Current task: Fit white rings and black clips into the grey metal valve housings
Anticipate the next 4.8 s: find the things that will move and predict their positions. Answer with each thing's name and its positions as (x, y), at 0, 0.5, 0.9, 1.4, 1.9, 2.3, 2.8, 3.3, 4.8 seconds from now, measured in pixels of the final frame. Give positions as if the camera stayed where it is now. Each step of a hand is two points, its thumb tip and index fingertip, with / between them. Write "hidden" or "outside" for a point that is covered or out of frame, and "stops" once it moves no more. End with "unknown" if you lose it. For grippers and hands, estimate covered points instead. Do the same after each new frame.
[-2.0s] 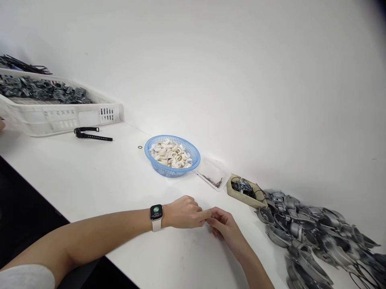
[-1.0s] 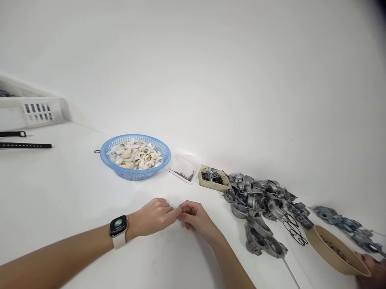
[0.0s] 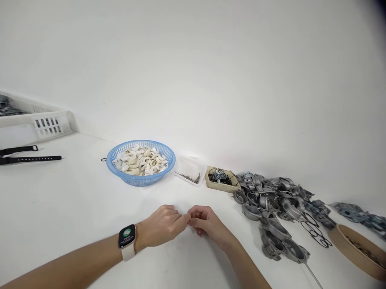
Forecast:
left hand: (184, 219)/(183, 224) (185, 218)/(188, 215) (181, 217)/(184, 219) (184, 221)/(183, 223) (184, 221)/(181, 225) (183, 220)/(182, 224) stops

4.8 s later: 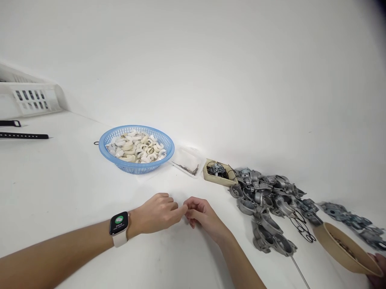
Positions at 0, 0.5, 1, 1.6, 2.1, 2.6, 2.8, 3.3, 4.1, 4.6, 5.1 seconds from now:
grey metal valve housing: hidden hidden hidden hidden outside outside outside outside (12, 127) (182, 204) (187, 217)
left hand: (180, 209)/(180, 212) (178, 209)/(180, 213) (180, 209)/(181, 212) (181, 210)/(182, 211) (181, 210)/(183, 209) (180, 202)/(184, 197) (156, 165)/(158, 160) (16, 127)/outside (31, 136)/(12, 121) (177, 206)/(178, 172) (180, 238)/(194, 207)
right hand: (186, 213)/(184, 211) (186, 214)/(184, 211) (186, 215)/(184, 212) (185, 214)/(184, 213) (185, 213)/(185, 213) (193, 205)/(194, 206) (196, 202)/(197, 202) (195, 201)/(193, 202) (198, 195)/(195, 190) (193, 207)/(197, 187) (176, 235)/(179, 198)

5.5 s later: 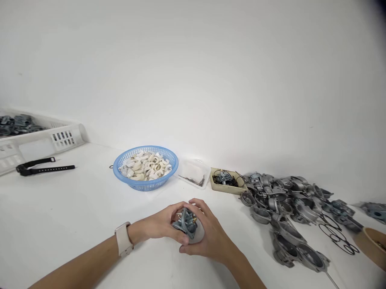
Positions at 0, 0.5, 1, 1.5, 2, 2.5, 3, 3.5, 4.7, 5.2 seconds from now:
grey metal valve housing: (186, 223) (179, 223) (182, 228) (173, 228) (167, 228) (169, 234) (171, 229) (172, 230) (172, 232) (179, 231)
white plastic ring: hidden hidden hidden hidden hidden (161, 169) (183, 225) (180, 226) (181, 227) (183, 229)
left hand: (189, 246)/(198, 214) (181, 254)/(190, 216) (178, 250)/(188, 218) (173, 252)/(189, 210) (174, 252)/(191, 214) (173, 250)/(184, 218) (174, 247)/(182, 219) (173, 247)/(183, 218) (178, 215)/(185, 207) (179, 252)/(195, 215)
right hand: (184, 253)/(183, 207) (186, 243)/(180, 217) (194, 247)/(178, 213) (185, 196)/(183, 184) (153, 173)/(155, 168) (163, 167)/(160, 164) (192, 221)/(185, 221) (193, 227)/(182, 225) (192, 244)/(185, 217) (207, 217)/(198, 207)

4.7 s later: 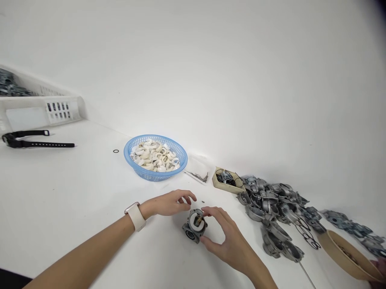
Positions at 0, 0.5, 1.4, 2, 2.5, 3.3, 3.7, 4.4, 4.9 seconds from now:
grey metal valve housing: (195, 226) (198, 226) (200, 227) (200, 226) stops
small metal pin: hidden hidden hidden hidden (206, 188) (208, 218) (209, 214) (206, 217) (207, 217)
left hand: (193, 209)/(197, 202) (195, 243)/(207, 210) (200, 232)/(207, 218) (201, 233)/(208, 221) (200, 231)/(209, 220) (200, 231)/(208, 220) (201, 230)/(210, 221) (200, 231)/(210, 221) (200, 228)/(205, 219)
right hand: (206, 237)/(201, 212) (218, 213)/(210, 204) (197, 176)/(198, 172) (197, 175)/(198, 172) (208, 191)/(209, 191) (212, 221)/(209, 221) (211, 216)/(209, 214) (208, 216)/(206, 211) (209, 219)/(204, 214)

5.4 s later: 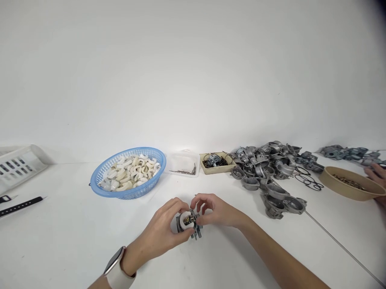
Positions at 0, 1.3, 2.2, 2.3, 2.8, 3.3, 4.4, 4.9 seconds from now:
left hand: (188, 227)/(190, 218) (193, 230)/(193, 216) (194, 236)/(192, 216) (193, 237)/(192, 218) (193, 237)/(192, 219) (192, 237)/(193, 218) (187, 230)/(188, 217) (188, 229)/(188, 217)
right hand: (198, 225)/(192, 211) (196, 226)/(194, 214) (197, 227)/(193, 216) (197, 228)/(193, 216) (197, 222)/(197, 217) (197, 226)/(197, 218) (196, 223)/(194, 218) (196, 225)/(196, 220)

